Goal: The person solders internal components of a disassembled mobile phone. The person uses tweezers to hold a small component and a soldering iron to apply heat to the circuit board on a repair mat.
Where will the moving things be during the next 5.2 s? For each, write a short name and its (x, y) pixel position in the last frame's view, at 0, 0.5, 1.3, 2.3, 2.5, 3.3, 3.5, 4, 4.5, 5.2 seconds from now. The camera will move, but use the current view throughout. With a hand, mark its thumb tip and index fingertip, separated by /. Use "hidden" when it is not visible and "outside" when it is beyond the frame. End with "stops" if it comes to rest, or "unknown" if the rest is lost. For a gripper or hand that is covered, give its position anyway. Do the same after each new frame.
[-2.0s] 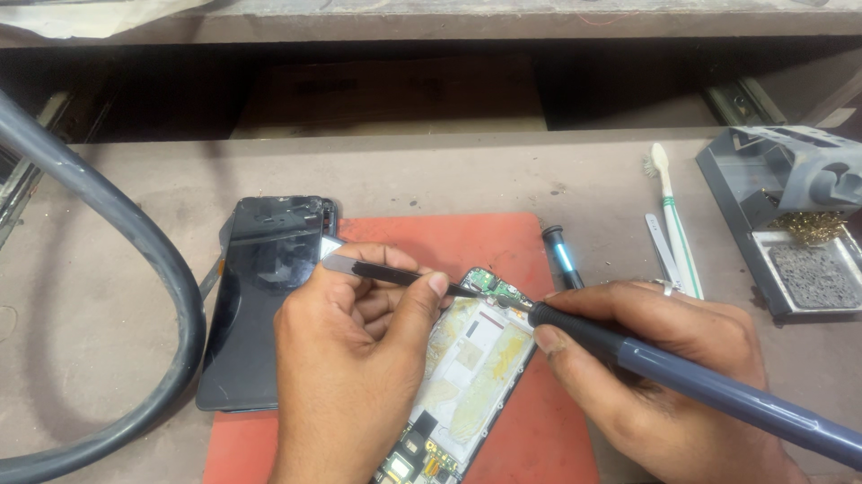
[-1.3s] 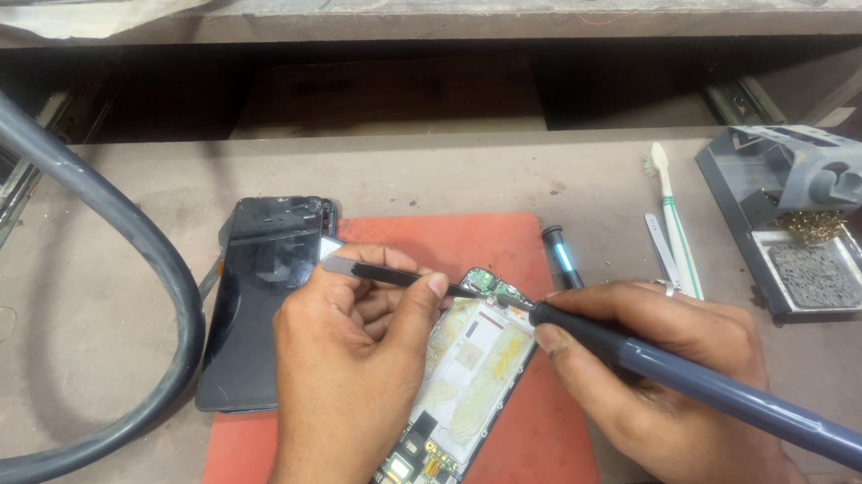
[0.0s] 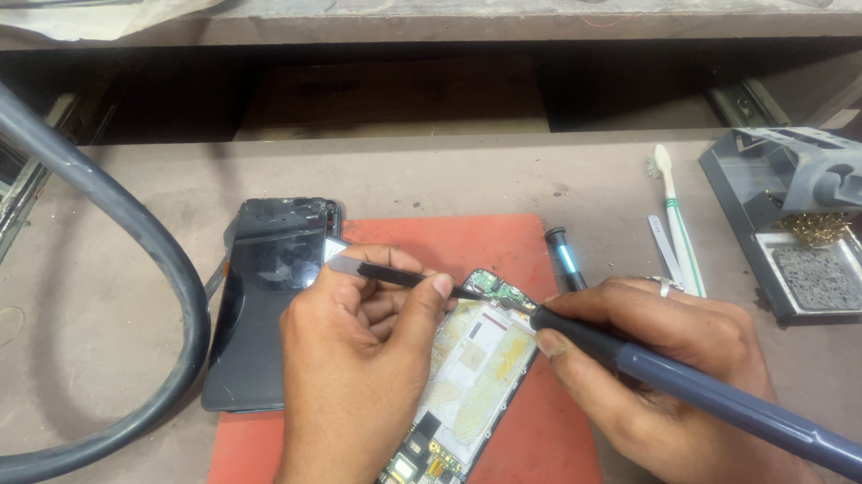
black metal tweezers: (407, 280) (408, 277) (407, 277) (406, 278) (408, 276) (520, 245) (715, 225) outside outside (744, 236)
blue-handled soldering iron: (676, 380) (673, 390) (677, 380) (694, 368) (697, 366) outside outside outside outside outside
left hand: (438, 280)/(420, 273) (440, 276)/(421, 269) (438, 277)/(420, 271) (442, 277)/(420, 266) (444, 274)/(421, 265) (564, 249)/(542, 229) (771, 237)/(736, 210) outside outside (776, 244)/(720, 197)
right hand: (556, 352)/(556, 311) (551, 352)/(554, 321) (553, 347)/(556, 310) (565, 335)/(562, 299) (568, 334)/(565, 297) (774, 304)/(778, 265) outside outside outside outside

